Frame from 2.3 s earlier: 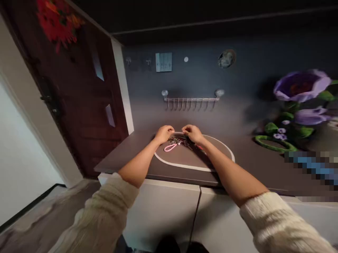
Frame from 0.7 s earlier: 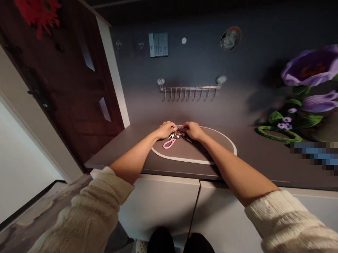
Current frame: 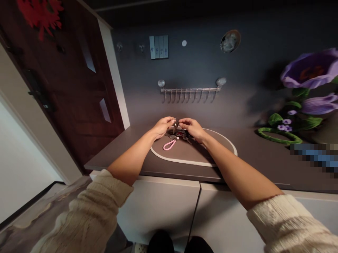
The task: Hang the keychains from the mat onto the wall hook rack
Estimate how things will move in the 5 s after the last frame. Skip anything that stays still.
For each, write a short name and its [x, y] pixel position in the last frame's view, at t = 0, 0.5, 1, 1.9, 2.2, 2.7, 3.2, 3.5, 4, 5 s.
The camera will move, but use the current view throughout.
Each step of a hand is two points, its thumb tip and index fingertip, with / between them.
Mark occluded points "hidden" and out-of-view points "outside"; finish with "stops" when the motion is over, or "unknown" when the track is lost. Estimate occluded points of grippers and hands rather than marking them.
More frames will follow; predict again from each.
keychain with brown strap: [175, 128] [176, 126] [177, 125] [173, 108] [167, 104] [164, 106] [166, 107] stops
left hand: [176, 120]/[175, 121] [176, 118]/[175, 121] [176, 117]/[175, 118] [162, 117]/[164, 119] [159, 116]/[162, 118] [159, 115]/[161, 117] [159, 115]/[161, 117] [160, 116]/[162, 117] [170, 125]/[172, 125] [178, 140]/[179, 140]
right hand: [180, 124]/[178, 122] [178, 121]/[179, 122] [179, 118]/[180, 120] [175, 101]/[177, 103] [169, 98]/[169, 99] [167, 98]/[167, 100] unknown

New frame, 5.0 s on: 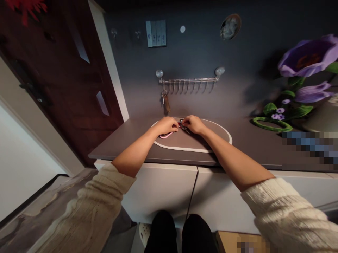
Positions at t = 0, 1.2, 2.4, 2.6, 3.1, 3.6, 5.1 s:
keychain with pink loop: [167, 134] [173, 126] [175, 125] [174, 124] [174, 113] [171, 101] [168, 102]
left hand: [177, 130]/[179, 130] [174, 117]/[175, 120] [176, 113]/[177, 114] [176, 112]/[175, 112] [168, 109]/[170, 110] [162, 110]/[165, 111] [164, 112]/[165, 114]
right hand: [183, 125]/[181, 125] [178, 123]/[177, 122] [179, 114]/[180, 114] [178, 112]/[180, 113] [178, 101]/[180, 104] [176, 90]/[176, 91] [176, 97]/[176, 95]

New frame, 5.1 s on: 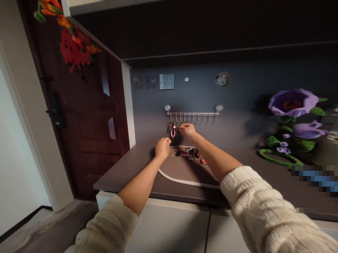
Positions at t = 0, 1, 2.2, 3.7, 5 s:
small keyring with black key: hidden hidden [180, 152] [186, 141] [180, 127]
left hand: [169, 141]/[170, 142] [180, 152]/[180, 152] [179, 146]/[180, 148] [177, 143]/[179, 144] [174, 143]/[176, 145]
right hand: [181, 127]/[180, 125] [188, 149]/[186, 150] [185, 151]/[183, 150] [186, 138]/[187, 139] [182, 123]/[181, 123]

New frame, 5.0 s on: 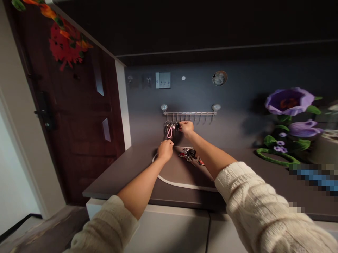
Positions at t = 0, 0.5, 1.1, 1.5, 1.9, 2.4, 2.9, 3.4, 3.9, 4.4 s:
keyring with silver keys: hidden hidden hidden [187, 157] [185, 156] [183, 154] [184, 150] [184, 145] [188, 146] [189, 148]
left hand: [171, 144]/[173, 146] [173, 146]/[175, 147] [179, 152]/[180, 152] [181, 157]/[182, 156] [180, 157]/[179, 158] [177, 151]/[178, 153] [176, 144]/[178, 146] [175, 140]/[177, 142] [179, 143]/[180, 144] [187, 147]/[185, 150]
right hand: [180, 123]/[178, 123] [182, 126]/[182, 127] [191, 142]/[190, 143] [190, 150]/[188, 151] [189, 152]/[186, 153] [189, 152]/[186, 153] [186, 150]/[185, 152] [187, 147]/[186, 147] [191, 143]/[191, 143] [192, 142]/[192, 144]

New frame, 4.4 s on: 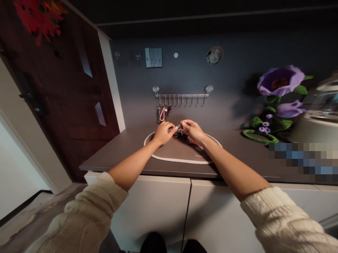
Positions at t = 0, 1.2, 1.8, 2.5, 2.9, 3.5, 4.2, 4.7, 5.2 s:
keyring with silver keys: [179, 129] [175, 127] [175, 109] stops
keychain with red charm: [175, 137] [175, 137] [175, 137] [175, 137] [175, 137] [175, 137] [174, 136] [173, 136] [170, 131]
left hand: [177, 128]/[175, 130] [171, 123]/[173, 126] [169, 125]/[171, 128] [168, 125]/[170, 128] [167, 126]/[169, 129] [169, 131]/[170, 132] [171, 136]/[173, 137] [170, 132]/[171, 134] [168, 127]/[169, 127]
right hand: [181, 123]/[182, 124] [176, 121]/[178, 122] [176, 100]/[176, 103] [178, 105]/[176, 106] unknown

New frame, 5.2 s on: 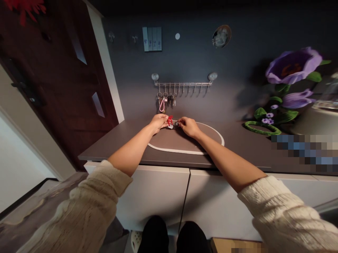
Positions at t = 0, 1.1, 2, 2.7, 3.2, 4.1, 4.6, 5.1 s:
keychain with red charm: [171, 122] [174, 119] [179, 118] [185, 103] [182, 99] [180, 100] stops
left hand: [168, 117]/[169, 118] [173, 113]/[173, 113] [180, 119]/[179, 118] [176, 116]/[175, 116] [173, 116]/[173, 117] [172, 116]/[172, 117] [172, 118]/[172, 118] [173, 120]/[173, 120]
right hand: [180, 123]/[177, 123] [175, 120]/[176, 122] [182, 110]/[182, 110] [185, 96]/[186, 94] [182, 93]/[184, 93] [180, 101]/[181, 100] [183, 108]/[184, 105] [182, 117]/[184, 115]

